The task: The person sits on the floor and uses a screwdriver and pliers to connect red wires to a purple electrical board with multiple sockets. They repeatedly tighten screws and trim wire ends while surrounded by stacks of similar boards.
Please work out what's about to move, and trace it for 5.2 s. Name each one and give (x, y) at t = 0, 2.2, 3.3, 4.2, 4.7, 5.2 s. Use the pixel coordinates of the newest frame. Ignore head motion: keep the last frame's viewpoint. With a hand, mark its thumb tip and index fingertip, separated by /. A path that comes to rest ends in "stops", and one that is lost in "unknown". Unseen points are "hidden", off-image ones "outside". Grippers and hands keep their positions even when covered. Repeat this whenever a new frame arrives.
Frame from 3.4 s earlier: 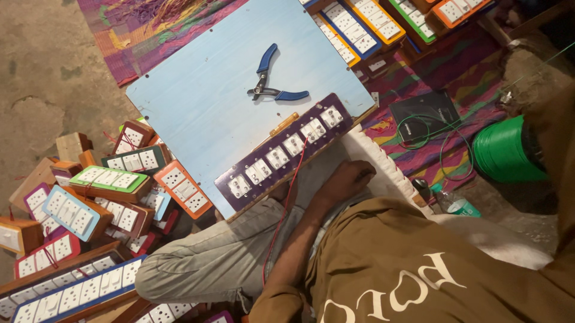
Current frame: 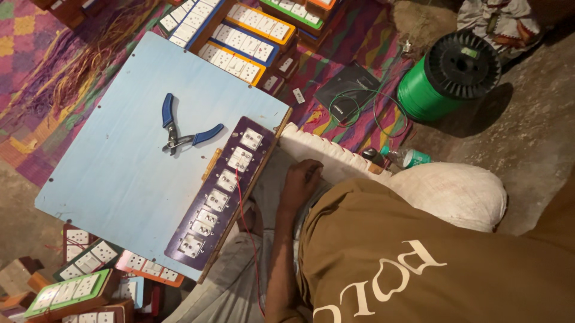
blue-handled pliers: (180, 135) (180, 135) hidden (204, 237) (211, 239) (220, 231)
long red wire: (252, 238) (252, 238) outside outside outside (204, 321)
black smartphone: hidden (334, 126) (294, 155) stops
left hand: (320, 169)/(320, 166) (284, 204)/(280, 195) (180, 235)/(168, 235) (183, 242)/(171, 245) (186, 244)/(176, 248) (220, 242)/(207, 248)

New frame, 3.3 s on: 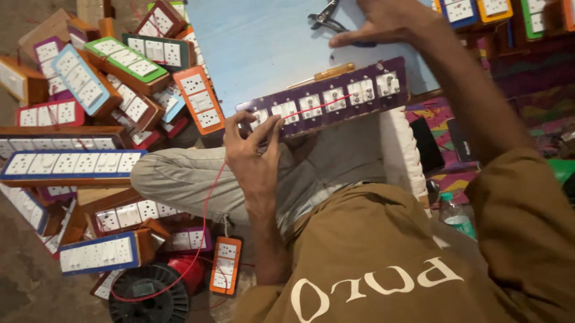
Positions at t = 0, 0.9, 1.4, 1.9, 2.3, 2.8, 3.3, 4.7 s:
blue-handled pliers: hidden (293, 143) (294, 148) (326, 156) (356, 135) (377, 109) (383, 111) (364, 22)
long red wire: (211, 190) (233, 202) (229, 204) (238, 203) (217, 196) (248, 199) (260, 195) (262, 198)
short red wire piece: hidden hidden hidden (317, 112) (326, 109) (357, 83) (370, 77) hidden
left hand: (283, 125)/(276, 116) (279, 132)/(269, 126) (277, 135)/(268, 131) (311, 162)/(296, 156) (301, 123)/(290, 118) (349, 97)/(328, 87) (372, 103)/(348, 96) (332, 98)/(327, 104)

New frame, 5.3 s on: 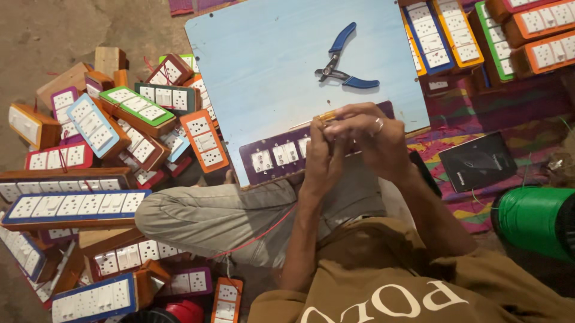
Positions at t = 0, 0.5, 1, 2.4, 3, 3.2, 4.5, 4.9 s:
left hand: (342, 132)/(332, 125) (354, 133)/(325, 142) (353, 134)/(326, 143) (351, 132)/(332, 140) (354, 134)/(331, 145) (354, 134)/(334, 143) (340, 126)/(333, 130) (345, 142)/(342, 143)
right hand: (354, 125)/(342, 121) (374, 98)/(391, 93) (368, 105)/(384, 117) (360, 116)/(373, 105) (372, 108)/(377, 109) (381, 95)/(405, 109) (366, 122)/(357, 110) (386, 126)/(377, 123)

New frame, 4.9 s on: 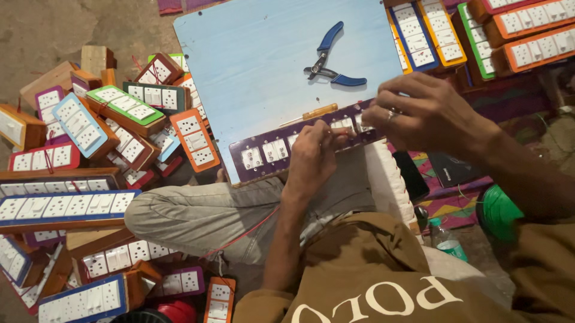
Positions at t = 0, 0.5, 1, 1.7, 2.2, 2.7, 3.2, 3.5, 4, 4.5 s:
yellow-handled screwdriver: (316, 113) (316, 113) (306, 110) (330, 137) (333, 140) (328, 140) (328, 136) (327, 137) (323, 138) (324, 132)
long red wire: (256, 226) (247, 231) (209, 235) stops
short red wire piece: hidden hidden (314, 139) (304, 146) (303, 137) (299, 139) (303, 138) (303, 140) (299, 142) (298, 143)
left hand: (337, 133)/(334, 134) (330, 138)/(326, 130) (247, 153)/(227, 160) (281, 148)/(260, 149) (274, 146)/(254, 148) (288, 142)/(267, 138) (291, 147)/(279, 142) (290, 147)/(277, 146) (289, 150)/(277, 144) (279, 153)/(269, 148)
right hand: (378, 116)/(369, 112) (369, 110)/(377, 113) (306, 106)/(301, 105) (318, 141)/(318, 127) (315, 137)/(313, 127) (310, 138)/(310, 130) (313, 137)/(315, 130) (313, 140)/(316, 132) (308, 144)/(309, 135) (310, 145)/(313, 134)

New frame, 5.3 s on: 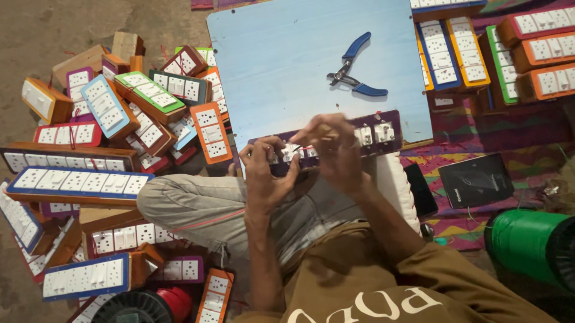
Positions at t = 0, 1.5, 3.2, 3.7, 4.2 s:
purple socket board: (324, 144) (310, 139) hidden hidden (331, 154)
left hand: (294, 158)/(282, 147) (293, 145)/(278, 138) unknown
right hand: (310, 138)/(315, 117) (288, 141)/(280, 137) unknown

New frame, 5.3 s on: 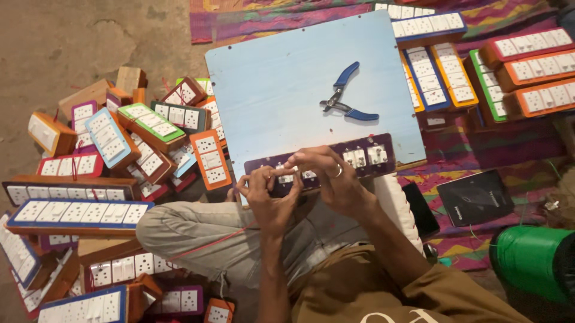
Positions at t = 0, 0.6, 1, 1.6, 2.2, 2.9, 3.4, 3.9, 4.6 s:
yellow-handled screwdriver: hidden hidden (303, 181) (303, 172) (309, 182) (396, 154) (388, 164) (384, 163) (391, 161)
long red wire: (216, 241) (216, 241) (216, 241) (216, 241) (216, 241) (293, 243) (286, 238) (285, 242) (291, 235)
left hand: (297, 174)/(285, 176) (296, 177)/(278, 172) (298, 178)/(279, 174) (298, 175)/(291, 172) (300, 182)/(288, 172) (377, 159)/(360, 144) (366, 163)/(356, 167) (369, 166)/(358, 167) (359, 178)/(361, 162)
right hand: (311, 167)/(301, 158) (297, 172)/(286, 162) (300, 179)/(291, 167) (291, 176)/(290, 158) (306, 179)/(308, 159) (406, 147)/(406, 136) (375, 160)/(393, 146) (388, 167)/(388, 159) (388, 162)/(388, 154)

